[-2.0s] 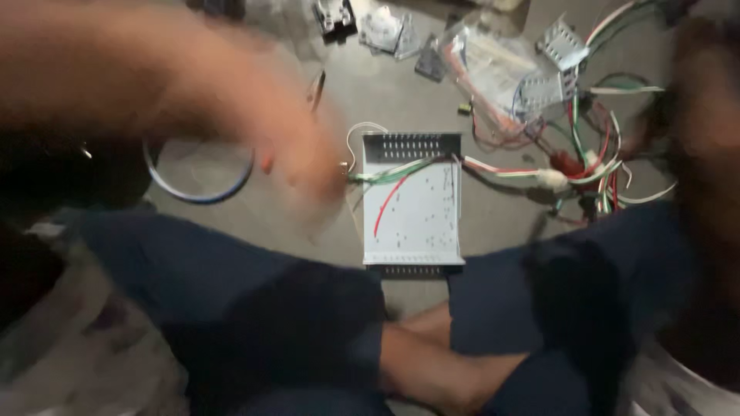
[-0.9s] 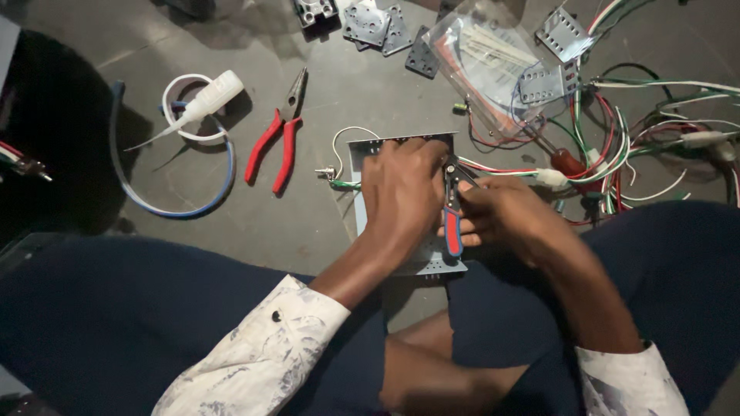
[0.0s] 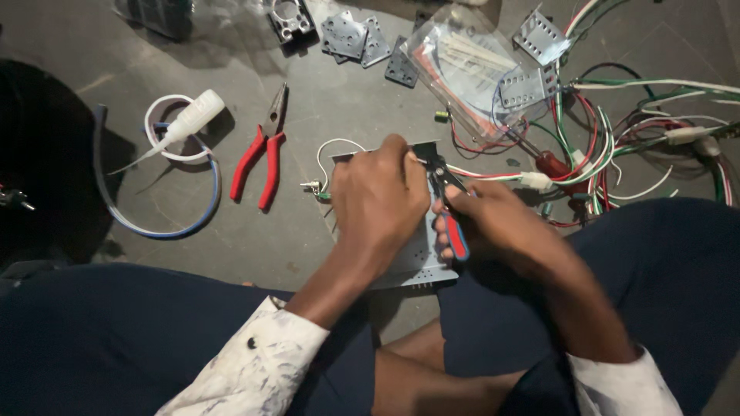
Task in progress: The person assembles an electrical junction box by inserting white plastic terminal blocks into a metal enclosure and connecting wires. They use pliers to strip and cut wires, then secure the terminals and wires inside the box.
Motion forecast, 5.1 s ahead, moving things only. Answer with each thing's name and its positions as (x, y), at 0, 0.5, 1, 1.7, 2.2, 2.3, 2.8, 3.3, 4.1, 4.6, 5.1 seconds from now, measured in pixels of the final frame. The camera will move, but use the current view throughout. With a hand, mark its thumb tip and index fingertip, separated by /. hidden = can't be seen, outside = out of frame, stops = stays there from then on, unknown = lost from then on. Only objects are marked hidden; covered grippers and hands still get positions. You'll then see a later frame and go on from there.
grey perforated metal enclosure with wires: (395, 218) (400, 238) (397, 233) (390, 204) (391, 201) (390, 199) (387, 188) stops
wire stripper with red and blue handles: (449, 199) (484, 185) (474, 224) stops
small perforated metal bracket: (528, 88) (528, 88) (528, 88) (528, 88) (528, 88) (528, 88) (527, 98) (574, 43) (403, 210) stops
left hand: (411, 155)/(406, 156) (376, 191)/(368, 187) (376, 207)/(376, 199) (369, 173)/(374, 144) (363, 173)/(376, 135) (360, 176)/(374, 138) (352, 158)/(363, 125) (352, 163)/(339, 143) (380, 222)/(361, 207) (359, 201)/(362, 195) (361, 202)/(360, 190)
right hand: (447, 191)/(439, 211) (463, 207)/(478, 199) (479, 247)/(491, 217) (474, 212)/(494, 182) (506, 200)/(530, 174) (527, 185)/(551, 159) (554, 87)/(572, 75) (617, 69)/(627, 46) (447, 89)/(456, 76) outside outside

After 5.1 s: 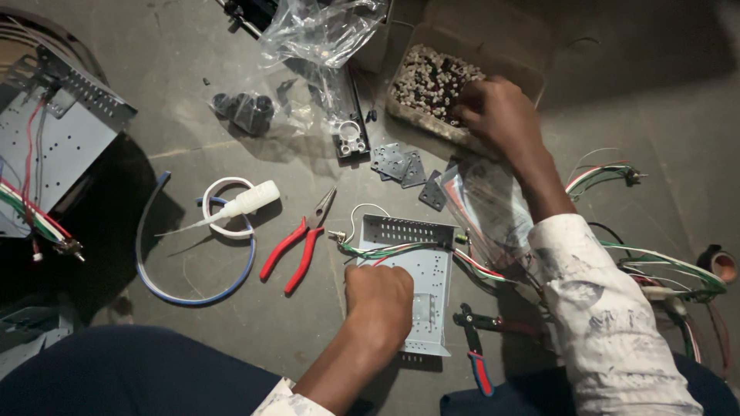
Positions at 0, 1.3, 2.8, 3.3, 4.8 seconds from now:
plastic tub of small white and black parts: (460, 92) (460, 92) (464, 93) (498, 116) (497, 156)
right hand: (443, 105)/(450, 92) (584, 191)/(566, 175) (477, 148)/(474, 134) (527, 179)/(529, 174) (481, 185)/(471, 159)

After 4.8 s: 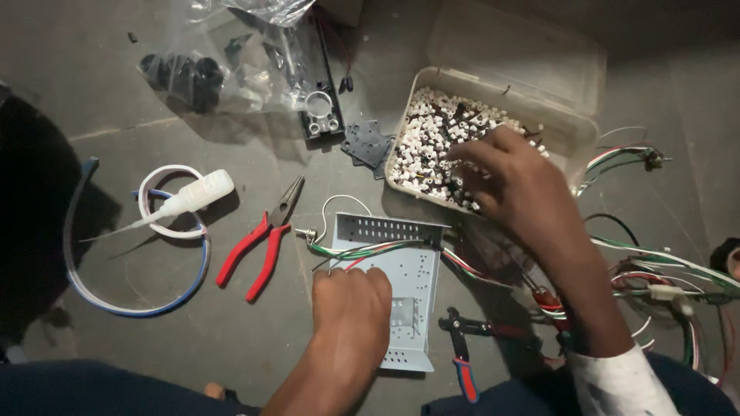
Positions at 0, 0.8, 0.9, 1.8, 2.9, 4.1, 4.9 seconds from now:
grey perforated metal enclosure with wires: (384, 292) (384, 292) (384, 292) (384, 292) (384, 292) (384, 298) (396, 277)
small perforated metal bracket: (400, 315) (400, 317) (400, 316) (396, 317) (396, 317) (396, 317) (408, 303)
small dark screw: hidden hidden hidden (422, 200) (401, 215) (448, 389) hidden
left hand: (369, 307)/(367, 293) (368, 310)/(368, 294) (368, 312)/(367, 295) (388, 218)/(380, 188) (388, 229)/(393, 211) (358, 355)/(321, 336) (398, 336)/(383, 319)
right hand: (467, 186)/(456, 153) (443, 178)/(443, 163) (446, 178)/(442, 164) (437, 215)/(436, 191) (426, 234)/(417, 201) (455, 393)/(454, 381) (443, 363)/(439, 360)

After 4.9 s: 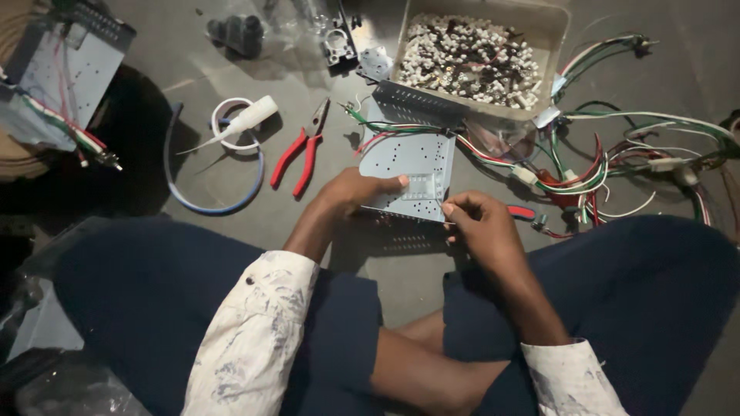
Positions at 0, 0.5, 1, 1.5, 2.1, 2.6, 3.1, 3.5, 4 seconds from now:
grey perforated metal enclosure with wires: (407, 159) (412, 150) (415, 133) (417, 128) (421, 126) (421, 124) (425, 125) (426, 126) (432, 133)
small perforated metal bracket: (421, 186) (426, 183) (434, 163) (438, 161) (441, 160) (442, 160) (444, 164) (445, 163) (457, 170)
left hand: (406, 183)/(397, 187) (412, 169)/(406, 155) (414, 147)/(410, 135) (416, 143)/(412, 135) (419, 143)/(410, 129) (419, 141)/(414, 127) (420, 147)/(412, 134) (423, 149)/(415, 138) (436, 158)/(432, 142)
right hand: (445, 207)/(444, 211) (459, 202)/(451, 205) (445, 203)/(437, 185) (456, 187)/(449, 183) (448, 192)/(438, 181) (457, 186)/(448, 168) (472, 160)/(455, 160) (476, 157)/(456, 158) (488, 158)/(469, 160)

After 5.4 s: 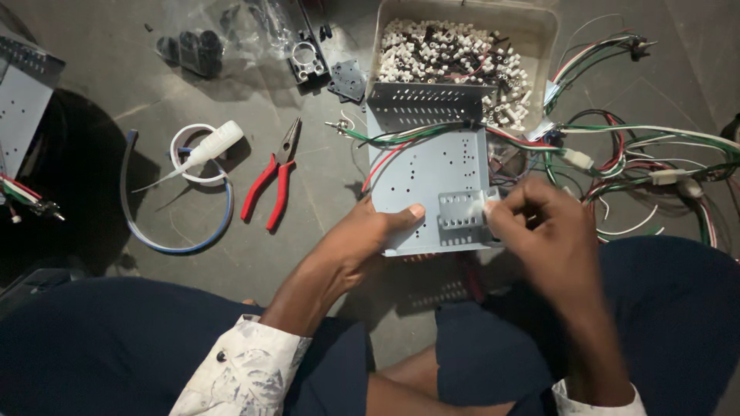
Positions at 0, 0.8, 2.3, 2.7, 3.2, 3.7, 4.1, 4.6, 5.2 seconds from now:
grey perforated metal enclosure with wires: (430, 176) (428, 175) (433, 185) (434, 186) (436, 186) (422, 198) (407, 232) (386, 269) (387, 268)
small perforated metal bracket: (467, 213) (464, 212) (462, 220) (464, 224) (464, 224) (455, 231) (447, 263) (428, 299) (428, 298)
small dark screw: hidden hidden hidden hidden hidden hidden (448, 275) (436, 308) (436, 305)
left hand: (424, 211)/(430, 186) (421, 208)/(425, 193) (445, 226)/(439, 198) (445, 233)/(442, 205) (450, 233)/(449, 207) (439, 242)/(439, 207) (430, 276)/(433, 252) (409, 313)/(409, 290) (408, 311)/(412, 291)
right hand: (489, 209)/(498, 220) (488, 212)/(500, 222) (477, 213)/(490, 219) (481, 217)/(490, 222) (482, 217)/(493, 224) (474, 223)/(486, 228) (466, 240)/(480, 252) (534, 202)/(528, 205) (448, 173)/(463, 152)

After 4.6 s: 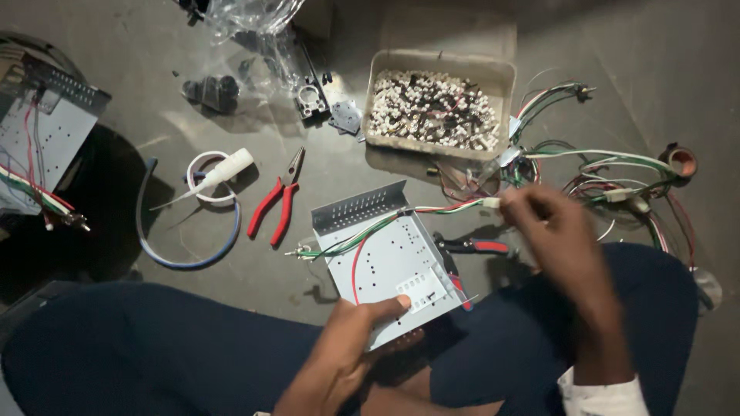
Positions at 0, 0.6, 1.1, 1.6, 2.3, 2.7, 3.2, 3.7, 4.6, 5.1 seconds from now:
grey perforated metal enclosure with wires: (383, 266) (383, 268) (387, 264) (387, 266) (387, 266) (387, 266) (388, 266) (387, 265) (382, 247) (383, 250)
small perforated metal bracket: (421, 291) (420, 293) (421, 289) (420, 289) (421, 290) (421, 289) (422, 288) (421, 287) (418, 276) (417, 278)
tiny metal nut: hidden hidden hidden (427, 166) (428, 164) (426, 162) (423, 162) (441, 151) (422, 264) (422, 271)
left hand: (404, 302)/(403, 287) (403, 304)/(406, 290) (408, 297)/(408, 286) (404, 297)/(408, 285) (404, 296)/(410, 289) (405, 297)/(408, 287) (405, 295)/(406, 284) (406, 295)/(408, 281) (403, 286)/(398, 263) (401, 287)/(398, 266)
right hand: (505, 202)/(501, 208) (434, 186)/(446, 168) (444, 203)/(433, 170) (431, 178)/(424, 161) (438, 161)/(433, 153) (435, 163)/(429, 151) (430, 168)/(424, 151) (446, 163)/(448, 146) (442, 284)/(420, 242) (434, 278)/(414, 245)

